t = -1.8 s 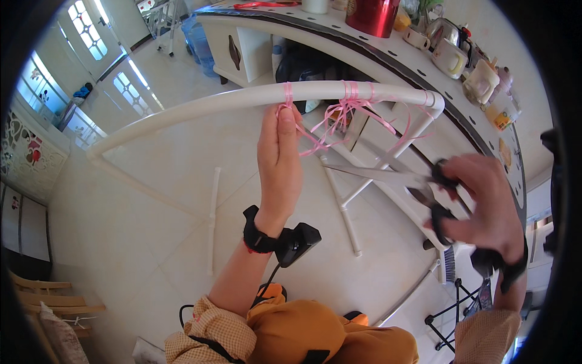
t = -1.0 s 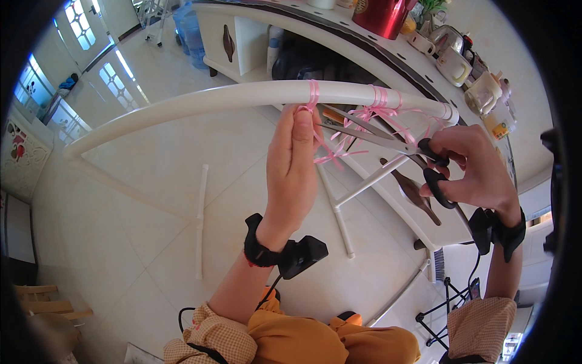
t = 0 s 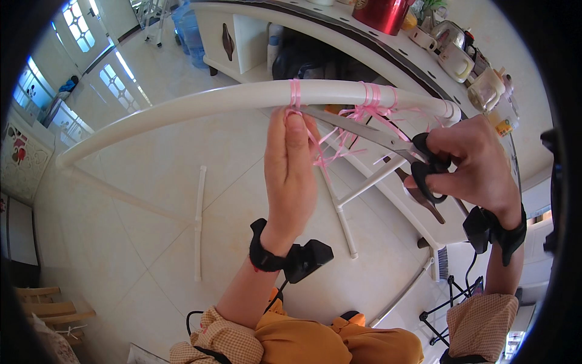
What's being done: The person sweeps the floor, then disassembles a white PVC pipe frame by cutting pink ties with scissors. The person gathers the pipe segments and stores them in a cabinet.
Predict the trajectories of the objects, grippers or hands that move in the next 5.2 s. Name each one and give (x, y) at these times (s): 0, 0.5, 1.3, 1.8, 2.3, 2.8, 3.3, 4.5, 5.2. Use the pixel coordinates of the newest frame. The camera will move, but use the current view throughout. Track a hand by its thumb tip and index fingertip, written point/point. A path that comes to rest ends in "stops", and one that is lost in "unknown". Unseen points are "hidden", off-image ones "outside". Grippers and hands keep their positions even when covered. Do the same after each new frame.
black-handled scissors: (393, 144) (392, 149) (390, 160) (389, 158) (420, 199) (463, 193) (443, 178) (425, 144) (417, 153)
pink ribbon ties: (338, 126) (337, 127) (340, 128) (351, 132) (341, 130) (366, 114) (365, 119) (366, 121) (374, 121)
left hand: (292, 116)/(309, 120) (292, 119)/(302, 105) (291, 123)/(302, 100) (294, 121)/(310, 124) (291, 136)/(300, 145) (389, 115)/(385, 113) (377, 124)/(378, 129) (374, 132)/(379, 136) (378, 134)/(384, 133)
right hand: (428, 172)/(453, 161) (419, 183)/(437, 164) (408, 193)/(430, 187) (413, 190)/(436, 179) (445, 227)/(465, 204) (461, 251)/(472, 221) (461, 225)/(463, 204) (459, 178)/(474, 156) (453, 186)/(471, 169)

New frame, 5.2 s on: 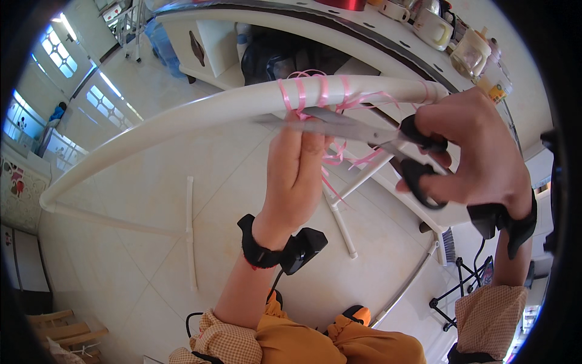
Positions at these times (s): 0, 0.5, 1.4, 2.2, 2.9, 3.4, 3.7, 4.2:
black-handled scissors: (377, 136) (369, 168) (456, 158) (441, 180) (426, 161) (428, 155) (427, 155) (412, 149)
pink ribbon ties: (311, 109) (297, 112) (323, 115) (332, 116) (331, 121) (336, 122) (339, 123) (355, 140)
left hand: (315, 124)/(329, 120) (310, 124)/(322, 131) (361, 99)/(356, 99) (357, 112)/(362, 103) (343, 115)/(358, 129) (347, 119)/(363, 136) (350, 122)/(363, 140) (366, 137)/(376, 150)
right hand: (428, 170)/(449, 147) (423, 202)/(437, 171) (461, 225)/(465, 197) (457, 233)/(467, 206) (450, 206)/(467, 184) (449, 197)/(469, 179) (450, 194)/(467, 178) (453, 182)/(468, 161)

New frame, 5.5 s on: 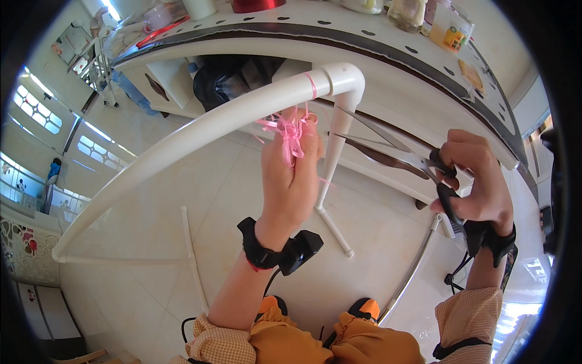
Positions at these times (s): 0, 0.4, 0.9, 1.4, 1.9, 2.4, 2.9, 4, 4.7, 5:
black-handled scissors: (418, 164) (401, 141) (393, 134) (386, 152) (467, 80) (422, 43) stops
pink ribbon ties: (291, 132) (291, 131) (292, 139) (291, 152) (256, 252) outside hidden hidden hidden hidden
clear plastic jar with orange label: (451, 30) (451, 30) (451, 30) (451, 30) (451, 30) (451, 30) (451, 30) (451, 30) (506, 62) (501, 138)
left hand: (311, 120)/(320, 120) (313, 128)/(320, 125) (310, 122)/(319, 145) (302, 142)/(309, 159) (266, 252)/(270, 259) unknown
right hand: (437, 200)/(455, 174) (424, 180)/(443, 158) (410, 169)/(426, 157) (418, 179)/(430, 162) (489, 116)/(491, 103) unknown

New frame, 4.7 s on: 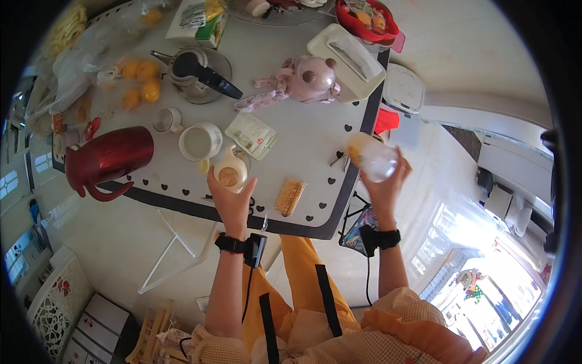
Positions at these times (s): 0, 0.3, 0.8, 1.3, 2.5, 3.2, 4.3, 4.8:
white PVC pipe frame: (177, 259) (177, 259) (177, 259) (177, 259) (177, 259) (177, 259) (192, 281) (187, 284)
cream baby bottle with handles: (231, 171) (241, 168) (256, 122) (260, 126) (260, 126) (275, 110) hidden hidden
pale green wipes packet: (251, 136) (251, 136) (261, 90) (255, 84) (255, 84) (255, 84) hidden hidden
left hand: (253, 180)/(213, 167) (259, 175)/(229, 159) (276, 140)/(241, 123) (296, 196)/(282, 180) (273, 160)/(247, 152) (284, 141)/(249, 126) (159, 288)/(152, 294) (160, 289)/(160, 289)
right hand: (363, 172)/(394, 148) (369, 164)/(390, 152) (375, 168)/(387, 159) (334, 130)/(343, 108) (269, 98)/(274, 102) (278, 125)/(279, 82) (63, 174)/(56, 167) (65, 158)/(60, 143)

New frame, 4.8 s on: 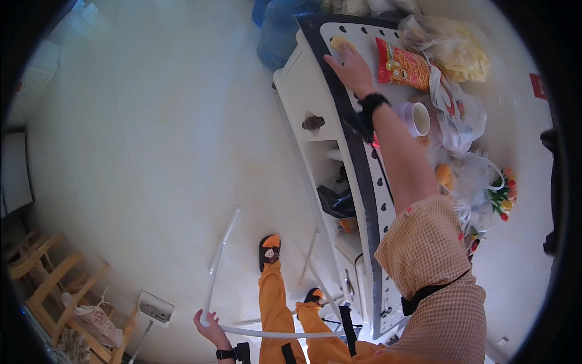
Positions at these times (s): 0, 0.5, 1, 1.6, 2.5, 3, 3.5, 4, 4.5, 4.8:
white PVC pipe frame: (273, 334) (269, 332) (286, 328) (315, 311) (288, 320) (275, 348) outside outside stops
small yellow wrapper: (340, 45) (326, 164) (364, 317) (381, 337) hidden hidden hidden hidden hidden hidden
left hand: (208, 315)/(200, 311) (207, 313)/(200, 310) (258, 322)/(253, 311) (306, 321)/(308, 311) (220, 313)/(218, 304) (200, 328)/(196, 328) outside unknown
right hand: (326, 61)/(344, 45) (337, 174)/(338, 166) (366, 319)/(363, 313) (381, 341)/(379, 337) (331, 326)/(333, 321) (340, 363)/(351, 359) outside outside outside outside

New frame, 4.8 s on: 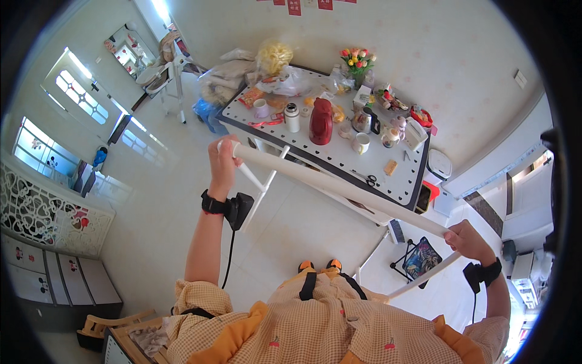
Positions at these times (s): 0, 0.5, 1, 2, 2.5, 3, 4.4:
white PVC pipe frame: (341, 187) (362, 189) (364, 189) (363, 145) (339, 162) (293, 175) (298, 190)
left hand: (224, 136)/(234, 157) (250, 124)/(252, 151) (220, 133)/(241, 151) (265, 88)/(279, 80) (188, 86)/(201, 84) (165, 110)/(172, 117) (133, 125)/(134, 143)
right hand: (443, 233)/(451, 245) (452, 249)/(465, 252) (471, 240)/(478, 247) (448, 217)/(456, 221) (415, 212)/(406, 214) (391, 214)/(377, 205) (388, 159)/(380, 168)

